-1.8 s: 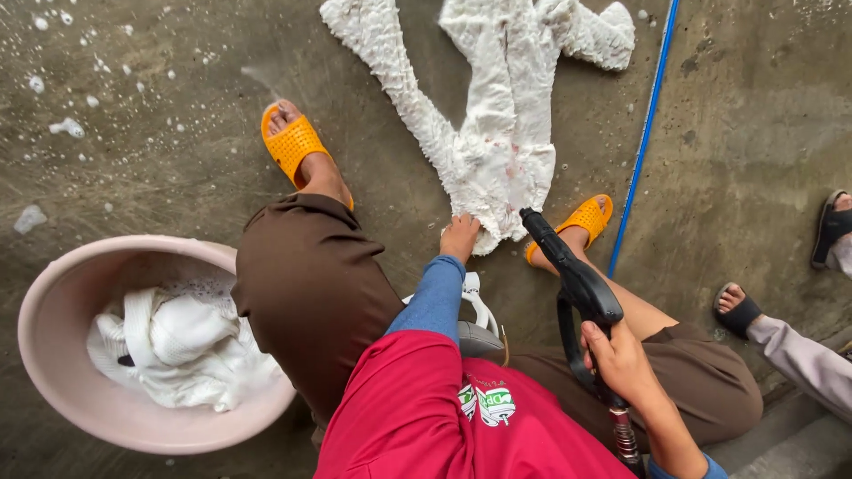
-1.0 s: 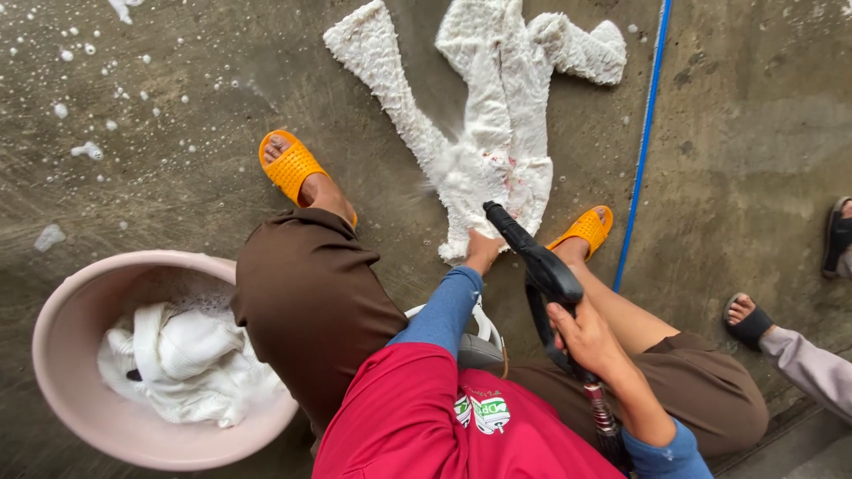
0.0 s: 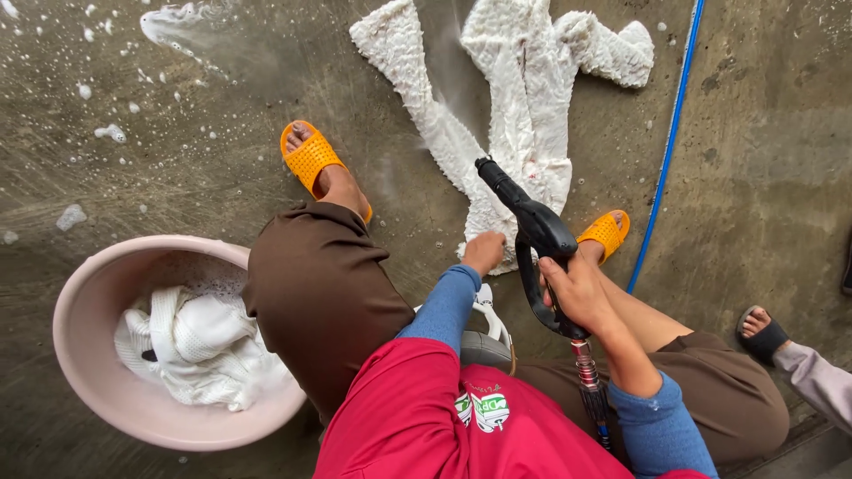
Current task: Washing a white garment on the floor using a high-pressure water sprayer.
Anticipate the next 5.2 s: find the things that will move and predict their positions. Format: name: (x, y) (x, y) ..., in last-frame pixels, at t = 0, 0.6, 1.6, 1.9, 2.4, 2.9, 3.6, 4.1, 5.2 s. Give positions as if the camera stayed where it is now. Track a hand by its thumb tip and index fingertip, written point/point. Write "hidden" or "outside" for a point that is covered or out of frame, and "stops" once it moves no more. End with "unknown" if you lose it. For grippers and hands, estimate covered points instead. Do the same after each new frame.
white fluffy garment with floral lining: (516, 133) (514, 134) (514, 139) (517, 133) (516, 108) (504, 108) (500, 119) (497, 124) (507, 123)
black pressure washer spray gun: (543, 242) (542, 243) (582, 280) (584, 278) (601, 299) (600, 283) (590, 277) (582, 289) (570, 294)
left hand: (499, 243)/(503, 244) (484, 192)/(472, 180) (483, 251)/(476, 247) (472, 226)/(471, 222) (453, 159)/(439, 154) (486, 191)/(483, 160) (453, 180)/(445, 166) (412, 176)/(403, 179) (442, 193)/(426, 196)
right hand: (542, 260)/(544, 281) (543, 265)/(540, 289) (584, 302)/(587, 324) (587, 306)/(586, 326) (604, 327)/(600, 350) (602, 315)/(595, 339) (593, 311)/(590, 335) (585, 322)/(583, 347) (573, 326)/(573, 352)

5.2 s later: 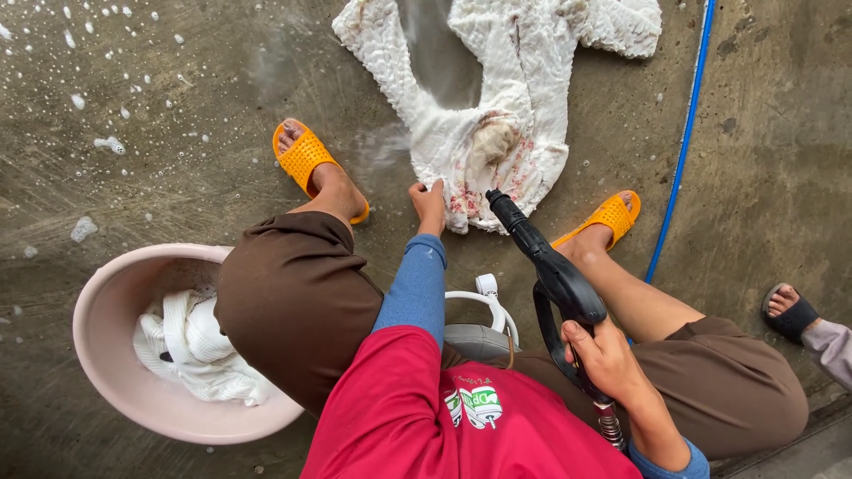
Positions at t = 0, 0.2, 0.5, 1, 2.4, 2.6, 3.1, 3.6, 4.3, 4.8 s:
white fluffy garment with floral lining: (503, 104) (502, 103) (507, 111) (505, 112) (481, 95) (480, 93) (492, 93) (484, 102) stops
black pressure washer spray gun: (566, 287) (573, 294) (585, 294) (600, 307) (576, 303) (562, 294) (575, 295) (624, 317) (601, 312) (600, 309)
left hand: (438, 182)/(423, 185) (462, 201)/(460, 195) (492, 222)/(472, 231) (475, 153)/(461, 147) (384, 188)/(374, 191) (425, 188)/(400, 194) (506, 209)/(501, 204) (503, 238)/(518, 215) (495, 240)/(502, 232) (492, 220)/(492, 215)
right hand: (567, 321)/(569, 347) (576, 327)/(576, 353) (584, 328)/(583, 355) (599, 342)/(594, 363) (579, 337)/(578, 363) (567, 327)/(567, 354) (578, 329)/(573, 355) (624, 349)/(614, 375) (602, 342)/(593, 371) (599, 340)/(587, 367)

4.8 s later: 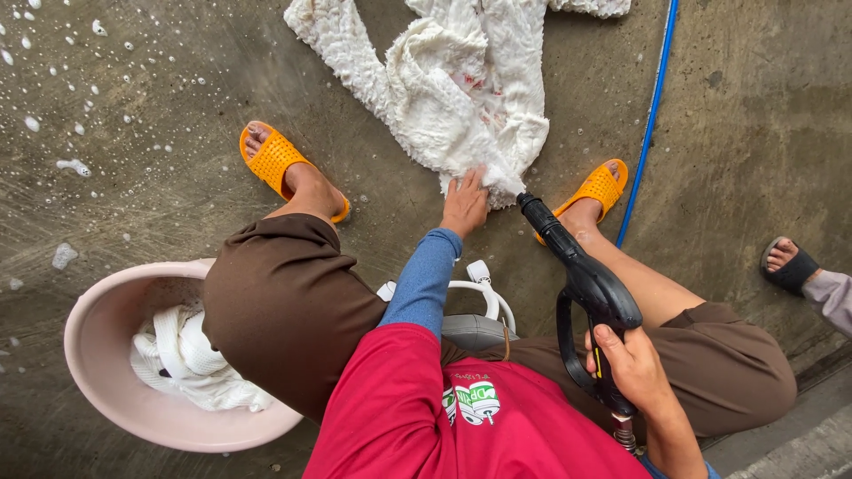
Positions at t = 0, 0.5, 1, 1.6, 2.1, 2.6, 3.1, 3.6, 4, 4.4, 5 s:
white fluffy garment with floral lining: (461, 82) (463, 84) (469, 92) (471, 97) (469, 99) (468, 104) (468, 103) (468, 102) (467, 103) (468, 97) (462, 102)
black pressure washer spray gun: (596, 290) (586, 283) (589, 279) (578, 274) (580, 281) (580, 296) (585, 297) (575, 272) (578, 280) (580, 267) (575, 242)
left hand: (483, 203)/(482, 198) (484, 192)/(489, 195) (504, 221)/(515, 210) (479, 201)/(481, 198) (502, 228)/(511, 228) (451, 185)/(438, 199) (465, 200)/(459, 204) (473, 214)/(465, 212) (452, 187)/(446, 191) (482, 217)/(476, 218) (468, 171)/(482, 161)
right hand: (598, 323)/(587, 351) (588, 315)/(578, 341) (591, 316)/(581, 341) (580, 306)/(574, 334) (584, 316)/(573, 340) (582, 326)/(581, 354) (586, 331)/(580, 354) (575, 301)/(567, 324) (580, 311)/(573, 332) (580, 298)/(571, 320) (581, 270)/(565, 299)

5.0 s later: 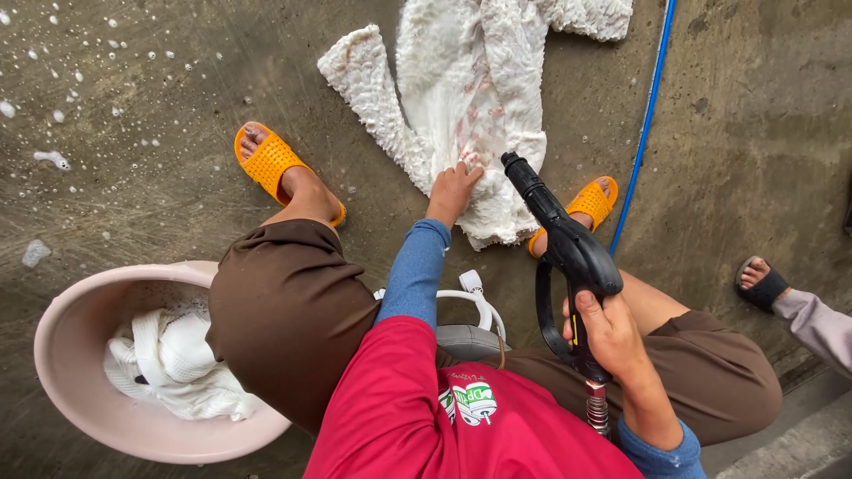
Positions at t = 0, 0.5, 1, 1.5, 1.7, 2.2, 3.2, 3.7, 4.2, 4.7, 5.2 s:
white fluffy garment with floral lining: (463, 112) (461, 105) (463, 107) (463, 105) (463, 105) (445, 105) (415, 68) (422, 60) (479, 66) (381, 29) outside
black pressure washer spray gun: (578, 258) (601, 244) (560, 274) (583, 278) (583, 268) (624, 294) (539, 266) (507, 252) stops
left hand: (466, 180)/(480, 171) (503, 206)/(510, 201) (495, 218)/(518, 192) (485, 209)/(507, 193) (487, 217)/(502, 200) (386, 154)/(383, 163) (282, 34)/(233, 15) (434, 102)/(434, 86) (455, 111)/(447, 91) outside outside
right hand: (582, 286)/(564, 314) (598, 281)/(578, 308) (560, 307)/(559, 335) (585, 313)/(573, 338) (587, 308)/(572, 330) (632, 325)/(609, 345) (547, 284)/(563, 262) (535, 223)/(562, 185) (480, 82)/(482, 23) (542, 11)/(530, 27) outside

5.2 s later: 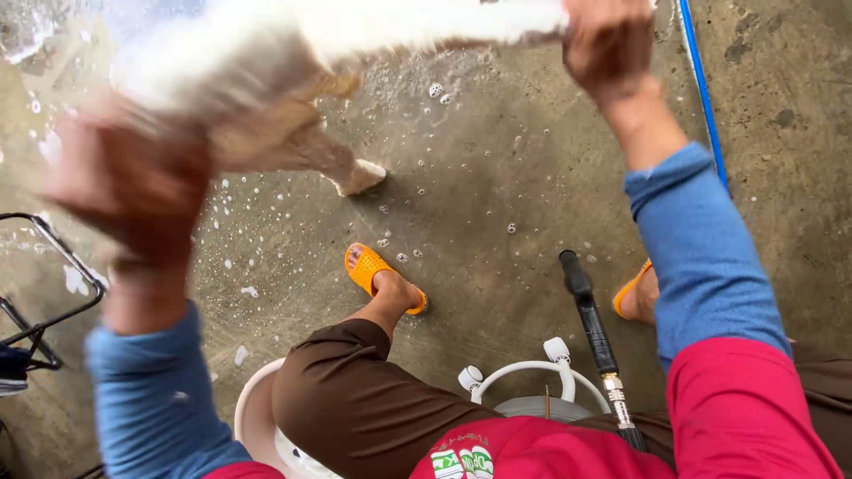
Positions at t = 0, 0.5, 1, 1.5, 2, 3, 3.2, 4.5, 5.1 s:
white fluffy garment with floral lining: (313, 67) (448, 143) (441, 147) (445, 147) (444, 149) (444, 161) (438, 160) (444, 151) (433, 149)
left hand: (189, 119)/(141, 108) (418, 283)/(431, 273) (473, 203)/(477, 189) (522, 209)/(524, 204) (517, 216)/(521, 216) (546, 233)/(549, 239) (537, 218)/(555, 220) (560, 225)/(559, 195) (558, 209)/(563, 176)
right hand: (567, 38)/(565, 51) (592, 164)/(592, 157) (553, 214)/(552, 218) (549, 183)/(555, 176) (525, 220)/(532, 207) (584, 235)/(557, 218) (580, 216)/(578, 204) (592, 220)/(586, 197) (582, 209)/(580, 219)

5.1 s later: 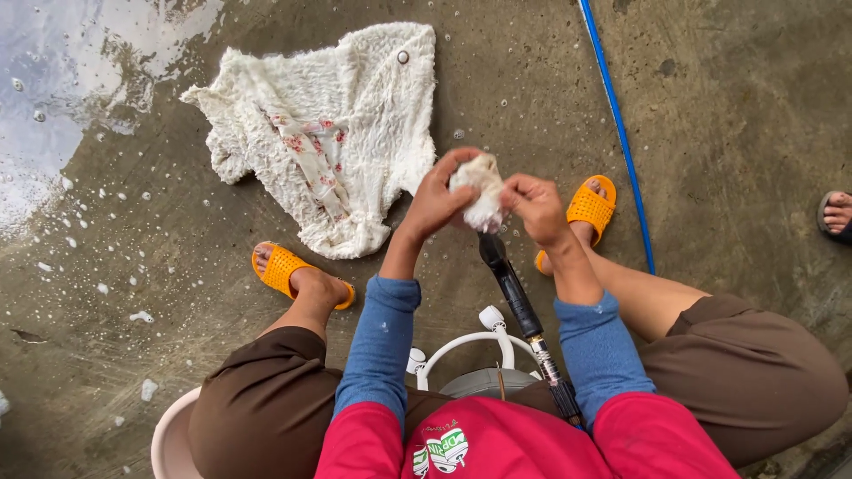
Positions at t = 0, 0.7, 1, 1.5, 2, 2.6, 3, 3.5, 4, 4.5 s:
black pressure washer spray gun: (511, 287) (557, 260) (648, 239) (639, 251) (632, 273) (615, 255) (621, 262) (622, 258) (624, 254) (613, 256)
left hand: (477, 189)/(477, 153) (488, 135)/(493, 111) (474, 110)/(479, 108) (480, 160)/(485, 148) (482, 187)/(489, 156) (476, 187)/(487, 159) (477, 190)/(488, 160) (489, 148)/(483, 144) (492, 148)/(489, 146) (496, 178)/(493, 177)
right hand: (500, 186)/(500, 196) (536, 267)/(546, 252) (619, 254)/(606, 247) (624, 267)/(606, 276) (624, 297)/(614, 306) (610, 280)/(597, 276) (617, 284)/(603, 288) (617, 277)/(601, 280) (619, 271)/(603, 280) (612, 271)/(600, 284)

